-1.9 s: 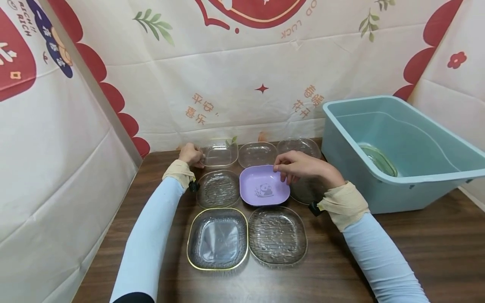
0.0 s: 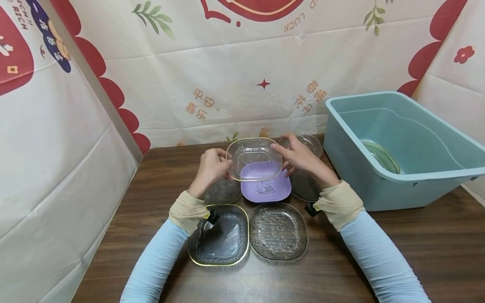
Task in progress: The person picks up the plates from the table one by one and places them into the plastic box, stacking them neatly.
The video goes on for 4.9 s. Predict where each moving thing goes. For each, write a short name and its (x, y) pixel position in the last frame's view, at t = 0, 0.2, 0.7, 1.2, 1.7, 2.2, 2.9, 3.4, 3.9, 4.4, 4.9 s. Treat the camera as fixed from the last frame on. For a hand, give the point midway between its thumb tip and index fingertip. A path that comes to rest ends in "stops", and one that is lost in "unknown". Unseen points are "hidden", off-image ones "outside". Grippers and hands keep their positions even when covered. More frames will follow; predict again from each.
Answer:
clear gold-rimmed square plate: (255, 160) (257, 161) (260, 162) (261, 161) (265, 157) (266, 152) (293, 119) (325, 95) (365, 80) (384, 101) (375, 132)
left hand: (238, 161) (240, 162) (245, 160) (246, 158) (245, 149) (243, 151) (246, 154) stops
right hand: (283, 140) (281, 142) (279, 146) (283, 146) (285, 140) (287, 134) (316, 98) (351, 71) (391, 59) (403, 88) (389, 121)

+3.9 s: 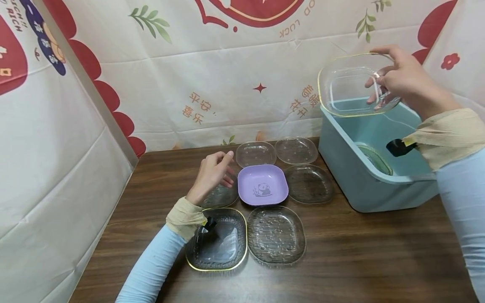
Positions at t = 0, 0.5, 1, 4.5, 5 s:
clear gold-rimmed square plate: (358, 85) (376, 105) (368, 135) (373, 157) (373, 157)
right hand: (383, 65) (394, 92) (381, 124) (371, 103) (315, 120)

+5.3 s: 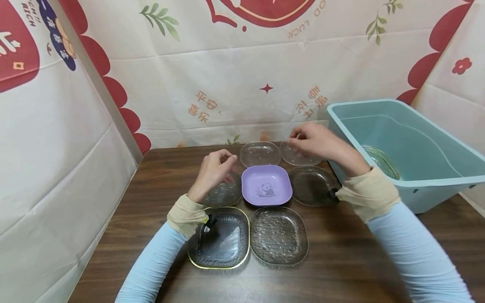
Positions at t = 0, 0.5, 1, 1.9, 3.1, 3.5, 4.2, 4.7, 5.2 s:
smoky ribbed transparent plate: (223, 191) (223, 191) (223, 191) (223, 191) (219, 182) (219, 177) (236, 175) (250, 178) (259, 181)
left hand: (244, 159) (245, 159) (242, 162) (213, 175) (209, 171) (207, 167) (224, 166) (237, 168) (245, 171)
right hand: (296, 144) (280, 160) (280, 162) (284, 163) (285, 164) (285, 164) (284, 165) (281, 157) (278, 161)

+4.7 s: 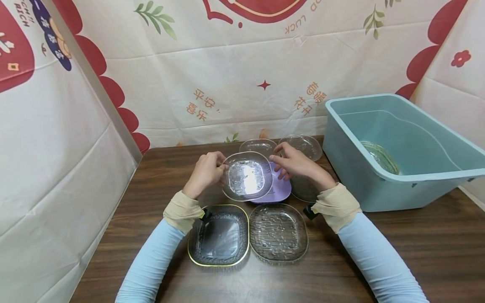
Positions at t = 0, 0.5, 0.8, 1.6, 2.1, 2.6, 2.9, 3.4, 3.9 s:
smoky ribbed transparent plate: (247, 176) (257, 178) (260, 176) (263, 168) (280, 151) (288, 141) (299, 126) (322, 105) (350, 87)
left hand: (235, 166) (243, 169) (245, 167) (249, 162) (247, 159) (246, 160) stops
right hand: (279, 154) (276, 158) (275, 157) (280, 150) (297, 131) (306, 121) (319, 106) (344, 82) (372, 66)

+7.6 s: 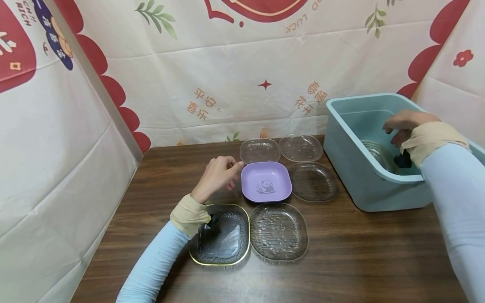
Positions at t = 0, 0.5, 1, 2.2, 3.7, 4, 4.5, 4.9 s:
left hand: (249, 168) (248, 167) (247, 166) (246, 166) (231, 206) stops

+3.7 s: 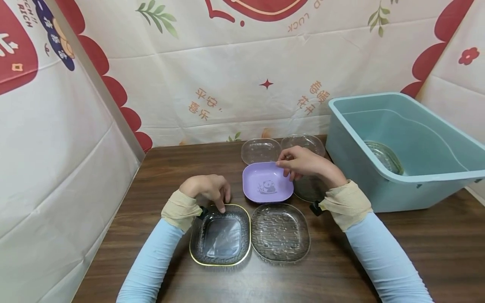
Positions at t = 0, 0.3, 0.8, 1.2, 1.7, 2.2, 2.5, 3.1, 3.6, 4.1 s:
clear gold-rimmed square plate: (221, 235) (221, 235) (220, 234) (219, 233) (217, 228) (228, 224) (239, 218) (256, 201) (268, 182) (270, 169)
left hand: (232, 207) (232, 209) (231, 210) (230, 209) (227, 205) (232, 199) (237, 195) (246, 186) (252, 176) (254, 169)
right hand: (286, 165) (287, 164) (288, 164) (288, 164) (289, 165) (289, 165) (290, 165) (290, 164) (291, 151) (289, 152)

